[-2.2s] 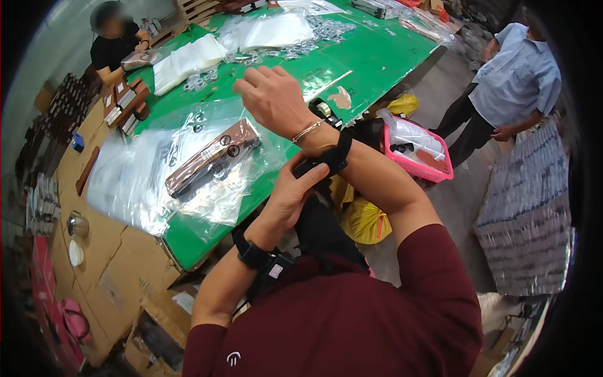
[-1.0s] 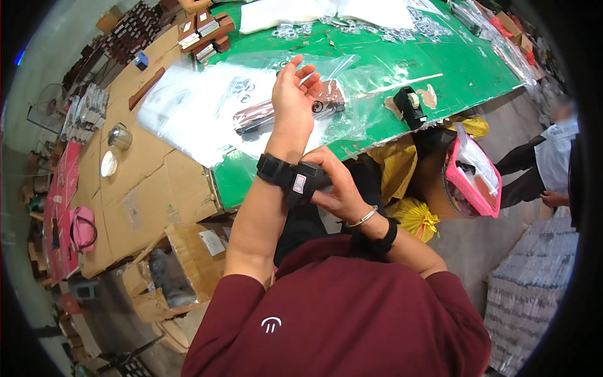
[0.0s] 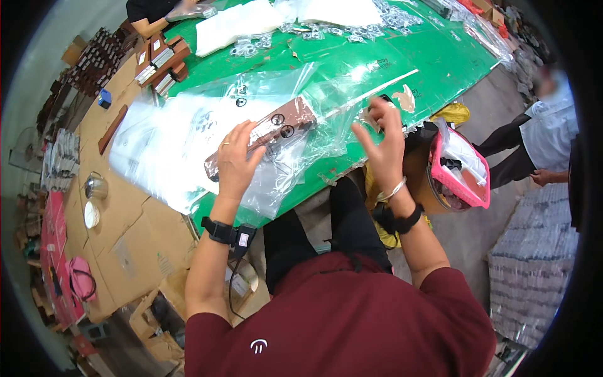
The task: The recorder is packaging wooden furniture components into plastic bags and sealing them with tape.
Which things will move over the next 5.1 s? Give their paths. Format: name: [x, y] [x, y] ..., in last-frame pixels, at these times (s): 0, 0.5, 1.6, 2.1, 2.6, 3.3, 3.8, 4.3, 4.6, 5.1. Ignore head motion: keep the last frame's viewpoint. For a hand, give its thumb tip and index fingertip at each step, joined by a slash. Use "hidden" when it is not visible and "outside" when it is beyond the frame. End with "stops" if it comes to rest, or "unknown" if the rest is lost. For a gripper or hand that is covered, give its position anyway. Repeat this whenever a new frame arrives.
wooden components in clear plastic bag: [264, 136] [257, 138] [259, 138] [255, 142] [261, 138] [260, 138] [259, 142] [256, 146] [261, 147] [273, 154]
left hand: [262, 148]/[253, 124] [316, 134]/[319, 116] [309, 120]/[310, 106] [268, 102]/[266, 84] [282, 125]/[287, 122] [290, 137]/[283, 130] [285, 138]/[281, 132] [284, 147]/[283, 137] [273, 138]/[276, 132] [204, 180]/[196, 170]
right hand: [357, 125]/[371, 104] [354, 117]/[354, 110] [320, 99]/[313, 99] [284, 138]/[282, 129] [286, 156]/[287, 143] [342, 145]/[322, 131] [332, 149]/[321, 144] [304, 129]/[299, 116] [303, 130]/[299, 120] [330, 140]/[327, 129]

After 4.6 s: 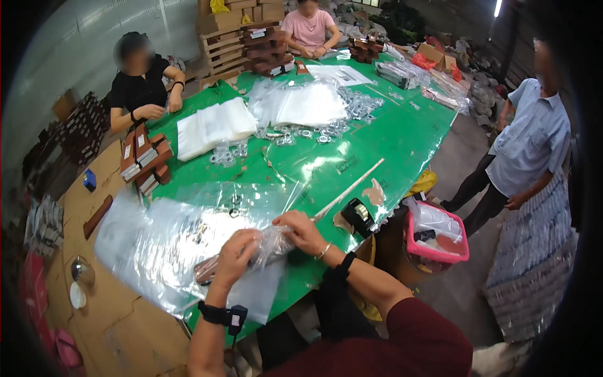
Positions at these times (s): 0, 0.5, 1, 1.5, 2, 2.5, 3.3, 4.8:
wooden components in clear plastic bag: [245, 254] [257, 259] [277, 244] [277, 224] [258, 248] [261, 272] [254, 272] [254, 280]
empty clear plastic bag with printed symbols: [212, 220] [212, 220] [206, 231] [180, 242] [197, 246] stops
left hand: [255, 246]/[258, 240] [195, 285]/[186, 274] [216, 266]/[198, 247] [174, 265]/[161, 243] [208, 290]/[174, 260] [229, 296]/[228, 285] [294, 267]/[292, 241] [279, 257]/[274, 262]
right hand: [282, 235]/[278, 226] [308, 241]/[304, 232] [336, 228]/[334, 230] [339, 216]/[333, 210] [325, 230]/[321, 228] [306, 248]/[301, 241] [300, 255]/[297, 244] [294, 254]/[293, 254]

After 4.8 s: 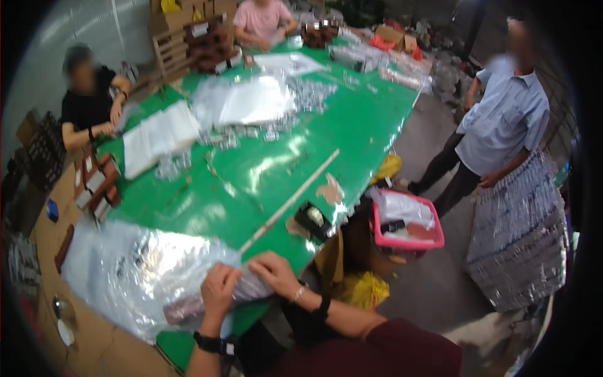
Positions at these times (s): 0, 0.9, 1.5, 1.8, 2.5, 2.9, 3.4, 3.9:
wooden components in clear plastic bag: [217, 300] [216, 301] [272, 338] [281, 334] [297, 325] [267, 346] [265, 356] [265, 357]
left hand: [237, 273]/[234, 279] [243, 269]/[239, 258] [286, 331]/[286, 318] [284, 322]/[289, 314] [295, 329]/[296, 321] [297, 337]/[295, 330] [295, 342]/[297, 338] [297, 351]/[296, 341]
right hand: [253, 267]/[253, 267] [262, 263]/[263, 263] [296, 320]/[291, 317] [303, 317]/[296, 310] [306, 326]/[296, 315] [306, 330]/[298, 319] [300, 331]/[291, 324] [297, 329]/[288, 322]

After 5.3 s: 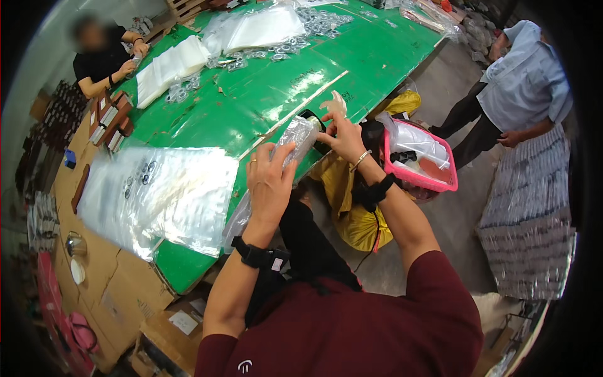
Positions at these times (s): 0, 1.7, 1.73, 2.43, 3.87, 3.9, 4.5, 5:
wooden components in clear plastic bag: [269, 179] [278, 187] [278, 187] [276, 191] [264, 205] [264, 210] [284, 269] [281, 275]
left hand: [293, 164]/[291, 147] [300, 174]/[307, 156] [300, 174]/[306, 156] [304, 177]/[314, 163] [290, 194]/[292, 178] [290, 203]/[293, 186] [281, 284]/[270, 245] [241, 281]/[236, 280]
right hand: [318, 138]/[326, 120] [328, 141]/[334, 143] [328, 141]/[333, 143] [316, 152]/[318, 155] [304, 180]/[319, 172] [305, 188]/[322, 177] [328, 268]/[320, 247] [327, 272]/[318, 250]

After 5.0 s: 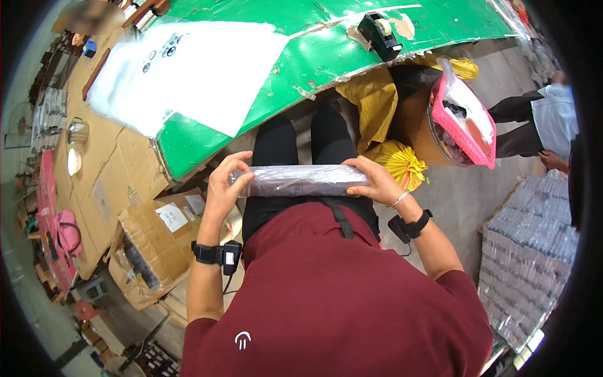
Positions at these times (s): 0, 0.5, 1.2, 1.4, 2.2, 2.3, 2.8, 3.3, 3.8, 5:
wooden components in clear plastic bag: [299, 180] [304, 185] [294, 181] [299, 180] [306, 181] [306, 181] [294, 167] [278, 66] [290, 52] [295, 52]
left hand: [251, 177]/[246, 175] [252, 173]/[251, 176] [241, 182]/[242, 170] [243, 178]/[242, 171] [241, 177]/[248, 178] [242, 178]/[249, 179] [226, 174]/[235, 170] [228, 100]/[232, 94] [248, 94]/[252, 93] [249, 94]/[247, 97]
right hand: [349, 194]/[346, 165] [355, 200]/[349, 172] [344, 195]/[338, 171] [342, 194]/[337, 168] [341, 196]/[338, 171] [341, 197]/[337, 171] [363, 167]/[346, 142] [338, 35]/[317, 6] [289, 84]/[263, 66] [299, 75]/[274, 64]

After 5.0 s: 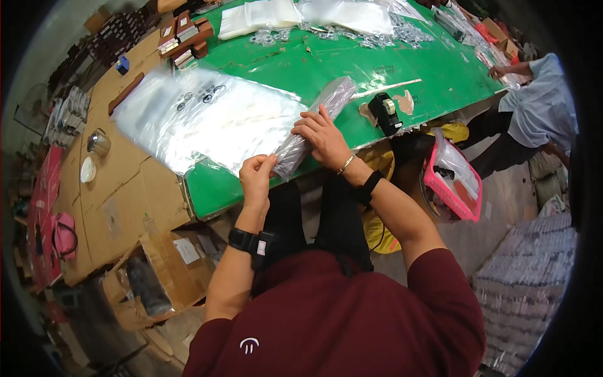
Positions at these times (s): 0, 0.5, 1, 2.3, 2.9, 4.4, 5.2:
left hand: [272, 156]/[269, 158] [271, 162]/[273, 161] [284, 174]/[271, 156] [281, 178]/[268, 160] [284, 182]/[276, 164] [299, 180]/[304, 165] [299, 181]/[303, 165]
right hand: [314, 144]/[296, 133] [312, 147]/[291, 133] [360, 129]/[370, 99] [396, 144]/[397, 137] [387, 148]/[392, 151] [302, 161]/[309, 166] [301, 161]/[309, 165]

